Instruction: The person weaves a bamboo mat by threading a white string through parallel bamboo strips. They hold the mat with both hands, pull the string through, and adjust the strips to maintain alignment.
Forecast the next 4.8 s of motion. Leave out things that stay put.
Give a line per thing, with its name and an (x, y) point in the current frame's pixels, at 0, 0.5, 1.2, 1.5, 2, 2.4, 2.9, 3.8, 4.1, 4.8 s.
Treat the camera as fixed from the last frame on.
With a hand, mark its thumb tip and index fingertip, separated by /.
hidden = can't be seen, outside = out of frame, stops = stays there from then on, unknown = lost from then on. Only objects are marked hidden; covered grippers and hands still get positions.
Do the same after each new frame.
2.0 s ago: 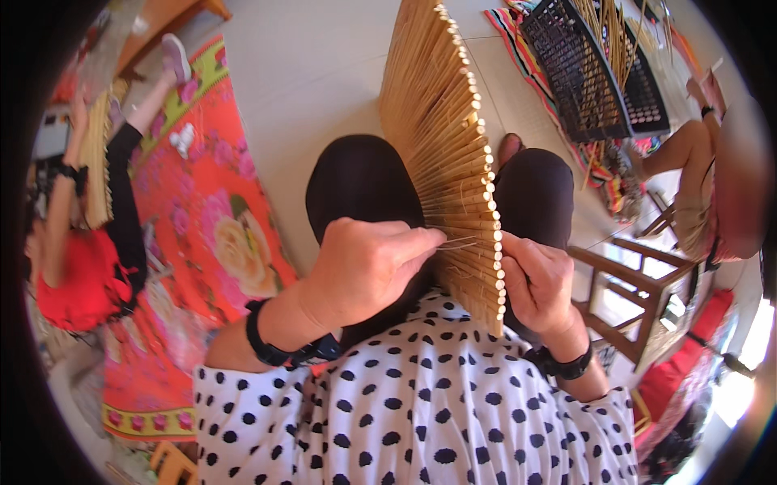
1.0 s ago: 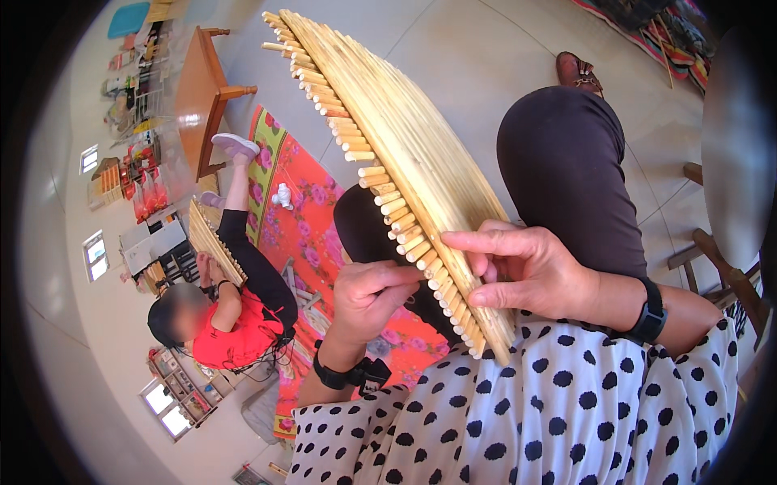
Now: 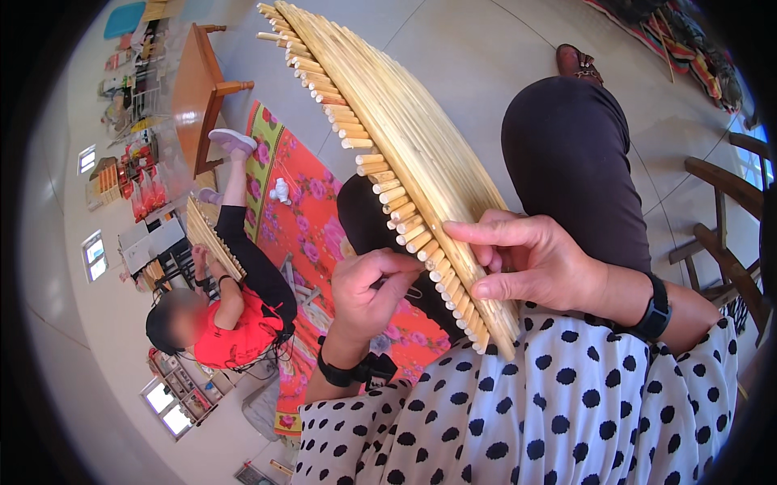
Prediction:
bamboo stick mat: (403, 164) (402, 164) (406, 164) (396, 167) (384, 181) (381, 182) (386, 182) (388, 174) (372, 184) (314, 256)
needle with white string: (415, 289) (468, 258) (469, 255) hidden hidden hidden (453, 266) (402, 267) stops
left hand: (413, 267)/(415, 266) (422, 266)/(416, 269) (419, 271)/(420, 263) (402, 277)/(409, 257) (376, 293)/(378, 269) (389, 286)/(394, 270) (401, 280)/(411, 270) (362, 178)/(341, 152) (341, 200)/(332, 174) (334, 312)/(317, 289)
right hand: (475, 306)/(441, 231) (474, 308)/(438, 235) (477, 307)/(443, 230) (456, 310)/(423, 241) (429, 323)/(386, 262) (441, 318)/(401, 257) (450, 314)/(411, 251) (477, 283)/(453, 245) (491, 279)/(481, 263) (484, 306)/(467, 271)

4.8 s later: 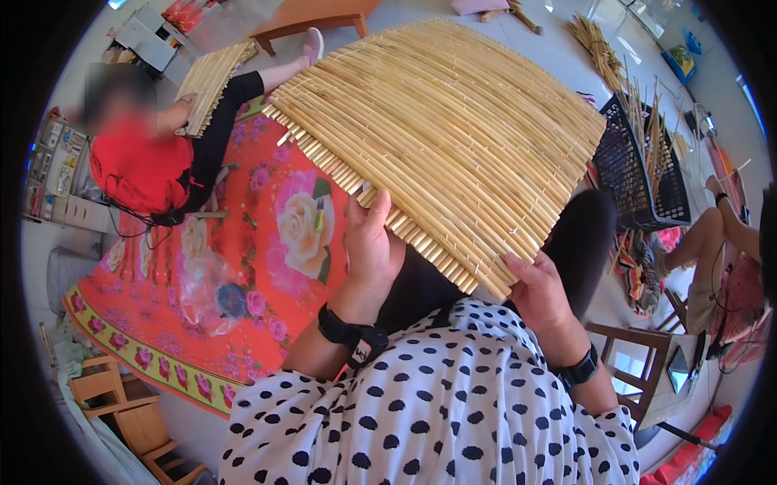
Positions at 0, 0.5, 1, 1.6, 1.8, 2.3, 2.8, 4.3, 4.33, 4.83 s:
bamboo stick mat: (443, 139) (483, 169) (490, 170) (473, 154) (445, 144) (485, 171) (516, 196) (509, 166) (510, 167) (539, 193)
needle with white string: (440, 212) (440, 212) (440, 212) (440, 212) (440, 212) (440, 212) (440, 212) hidden hidden (510, 247)
left hand: (379, 187)/(375, 164) (429, 228)/(447, 212) (446, 204)/(466, 209) (437, 147)/(452, 154) (445, 131)/(457, 144) (509, 164)/(509, 178) (528, 197)/(514, 198) (540, 261)/(531, 252) (539, 262)/(530, 252) (461, 239)/(464, 233)
right hand: (513, 253)/(497, 238) (569, 261)/(554, 249) (572, 262)/(553, 255) (563, 255)/(596, 205) (531, 230)/(547, 192) (515, 244)/(532, 241) (547, 254)/(555, 248) (559, 252)/(568, 268) (558, 251)/(567, 267) (582, 254)/(591, 273)

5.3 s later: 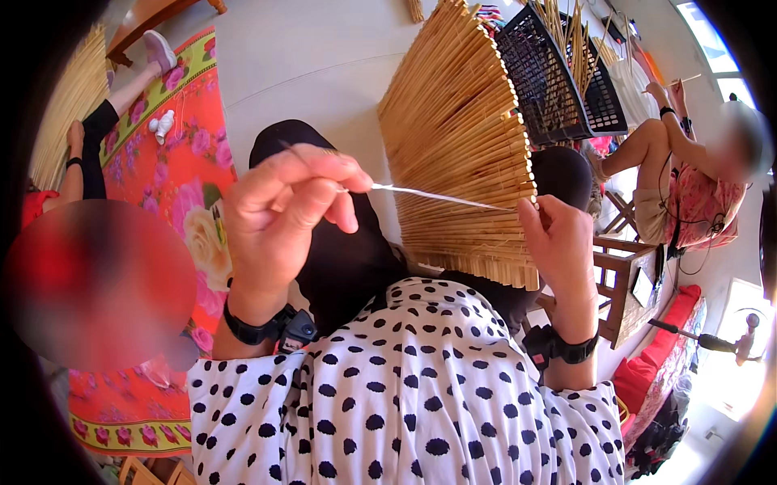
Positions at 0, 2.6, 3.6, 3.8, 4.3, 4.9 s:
bamboo stick mat: (459, 145) (422, 140) (428, 142) (433, 140) stops
needle with white string: (407, 190) hidden (401, 349) (551, 242) (353, 157) (466, 179)
right hand: (522, 203)/(532, 212) (410, 301)/(411, 288) (463, 271)/(476, 273) (508, 211)/(527, 230) (518, 188)/(531, 206) (524, 176)/(538, 197)

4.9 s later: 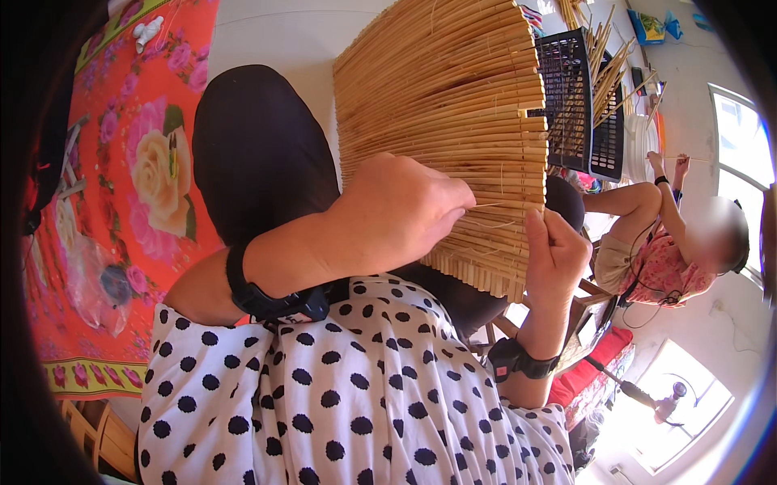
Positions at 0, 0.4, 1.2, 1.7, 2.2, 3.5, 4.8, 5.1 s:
needle with white string: (488, 209) (498, 216) (502, 223) (504, 224) (493, 224) hidden (476, 219) (409, 226)
left hand: (456, 209)/(467, 199) (466, 219)/(470, 211) (465, 223)/(459, 223) (458, 230)/(466, 222) (448, 226)/(462, 216) (456, 227)/(459, 224) (450, 212)/(458, 206) (385, 216)/(396, 206)
right hand: (530, 210)/(536, 234) (532, 209)/(536, 235) (529, 209)/(535, 236) (523, 211)/(530, 239) (512, 207)/(518, 232) (523, 205)/(530, 233) (501, 212)/(504, 231) (467, 233)/(468, 200)

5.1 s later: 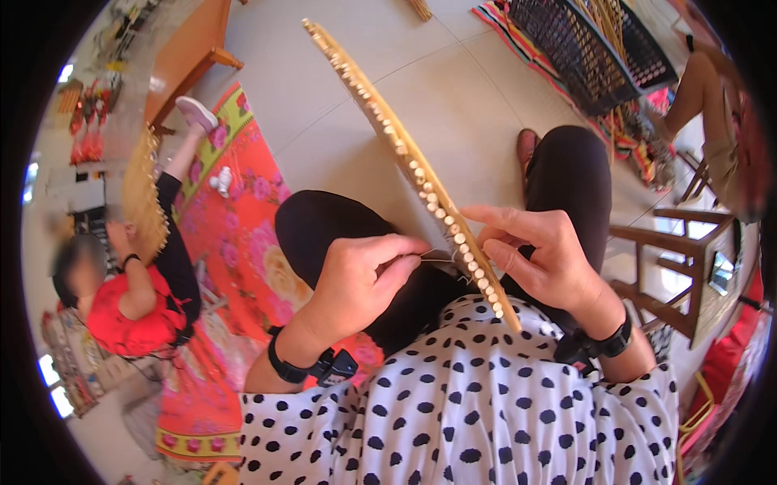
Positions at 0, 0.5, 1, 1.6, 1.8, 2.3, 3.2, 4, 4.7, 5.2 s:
bamboo stick mat: (413, 170) (402, 173) (399, 174) (403, 170) (403, 170) (403, 168) (406, 177) (421, 138) (468, 155) (471, 156)
needle with white string: (439, 257) hidden hidden hidden hidden hidden (418, 260) (460, 235) (498, 210) (503, 219)
left hand: (414, 258)/(421, 247) (383, 284)/(394, 273) (386, 283)/(394, 273) (384, 286)/(388, 279) (388, 284)/(396, 274) (398, 275)/(409, 263) (424, 262)/(428, 247) (480, 236)/(462, 231) (463, 245)/(476, 216) (467, 240)/(478, 222)
right hand: (487, 243)/(469, 216) (455, 290)/(426, 234) (458, 297)/(423, 238) (461, 299)/(431, 229) (463, 300)/(431, 230) (461, 299)/(428, 231) (477, 275)/(477, 259) (494, 241)/(534, 260) (532, 224)/(547, 218) (536, 227)/(546, 214)

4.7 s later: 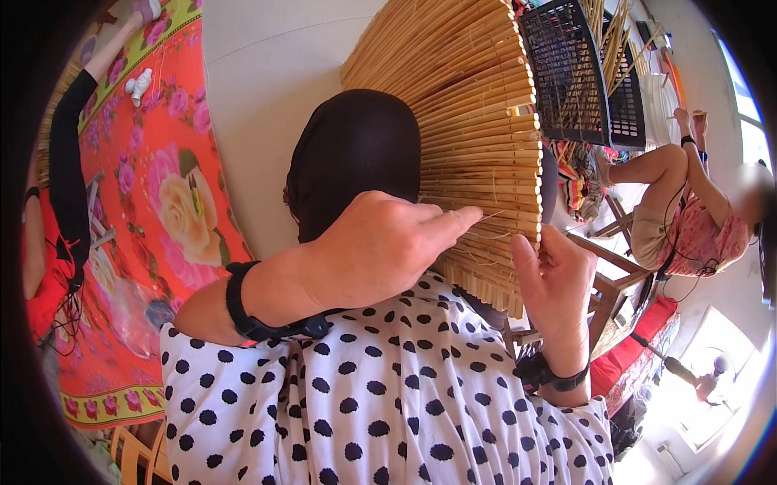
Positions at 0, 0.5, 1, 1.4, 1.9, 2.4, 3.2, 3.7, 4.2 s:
bamboo stick mat: (467, 145) (468, 148) (468, 149) (455, 137) (458, 128) (462, 129) (459, 126) (454, 132) (411, 148)
needle with white string: (492, 221) (493, 231) (491, 233) (471, 234) (419, 231) hidden hidden (471, 228) (418, 227)
left hand: (440, 243)/(467, 219) (447, 240)/(466, 225) (444, 239)/(462, 223) (436, 237)/(453, 226) (406, 242)/(430, 229) (397, 240)/(420, 236) (398, 239)/(407, 236) (445, 228)/(441, 205) (399, 104)/(354, 29)
right hand: (512, 241)/(524, 238) (513, 245)/(523, 234) (508, 244)/(521, 238) (499, 260)/(505, 226) (481, 295)/(486, 238) (467, 313)/(487, 243) (466, 314)/(485, 240) (459, 312)/(474, 239) (413, 341)/(415, 253)

